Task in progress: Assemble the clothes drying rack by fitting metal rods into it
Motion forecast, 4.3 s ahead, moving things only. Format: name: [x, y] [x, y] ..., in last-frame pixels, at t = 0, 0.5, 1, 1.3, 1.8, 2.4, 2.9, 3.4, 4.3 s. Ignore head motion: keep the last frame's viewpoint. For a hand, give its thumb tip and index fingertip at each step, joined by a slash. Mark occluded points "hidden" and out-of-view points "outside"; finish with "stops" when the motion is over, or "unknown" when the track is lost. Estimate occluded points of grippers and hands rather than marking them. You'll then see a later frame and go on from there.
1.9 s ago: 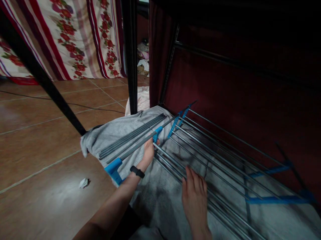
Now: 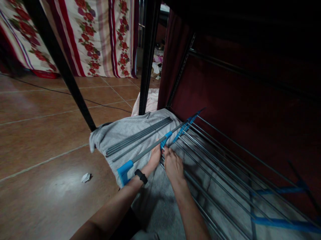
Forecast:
metal drying rack with blue brackets: [209, 173] [209, 174] [208, 181] [207, 179] [207, 176] [210, 176] [209, 176] [208, 177] [206, 176]
bunch of thin metal rods: [201, 195] [201, 194] [196, 196] [197, 193] [198, 193] [201, 194] [201, 194] [203, 196] [194, 192]
left hand: [161, 139]/[162, 146] [162, 140]/[165, 147] [158, 157]/[157, 153] [181, 195]/[190, 193] [194, 199]/[204, 204] [198, 200]/[207, 204] [197, 198]/[207, 202] [196, 206]/[207, 210] [195, 202]/[199, 202]
right hand: [167, 155]/[164, 147] [166, 153]/[164, 148] [177, 194]/[171, 182] outside/[206, 231] outside outside outside outside outside

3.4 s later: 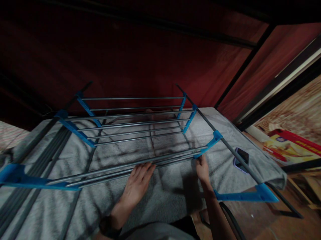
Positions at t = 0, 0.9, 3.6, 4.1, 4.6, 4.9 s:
left hand: [146, 177]/[155, 168] [150, 171]/[155, 165] unknown

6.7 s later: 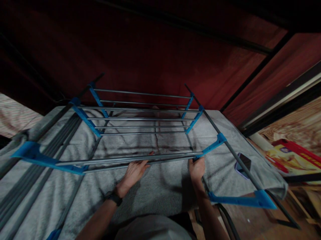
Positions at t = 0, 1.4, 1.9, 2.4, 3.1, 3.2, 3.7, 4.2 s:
left hand: [148, 165]/[153, 153] [148, 165]/[152, 154] [147, 166]/[152, 157] [145, 169]/[148, 164] [127, 173]/[134, 165] [118, 175]/[124, 166] [83, 179]/[81, 170] [83, 179]/[84, 171]
right hand: [192, 159]/[196, 158] [192, 159]/[196, 158] [192, 159]/[195, 158] [193, 166]/[205, 157] [151, 170]/[150, 165] stops

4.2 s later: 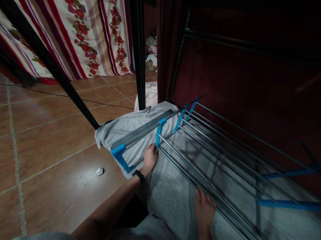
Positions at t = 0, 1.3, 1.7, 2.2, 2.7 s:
left hand: [155, 150]/[158, 146] [159, 147]/[160, 142] [159, 146]/[161, 143] [160, 144]/[161, 140] [160, 143]/[161, 141]
right hand: [196, 194]/[196, 189] [202, 194]/[204, 188] stops

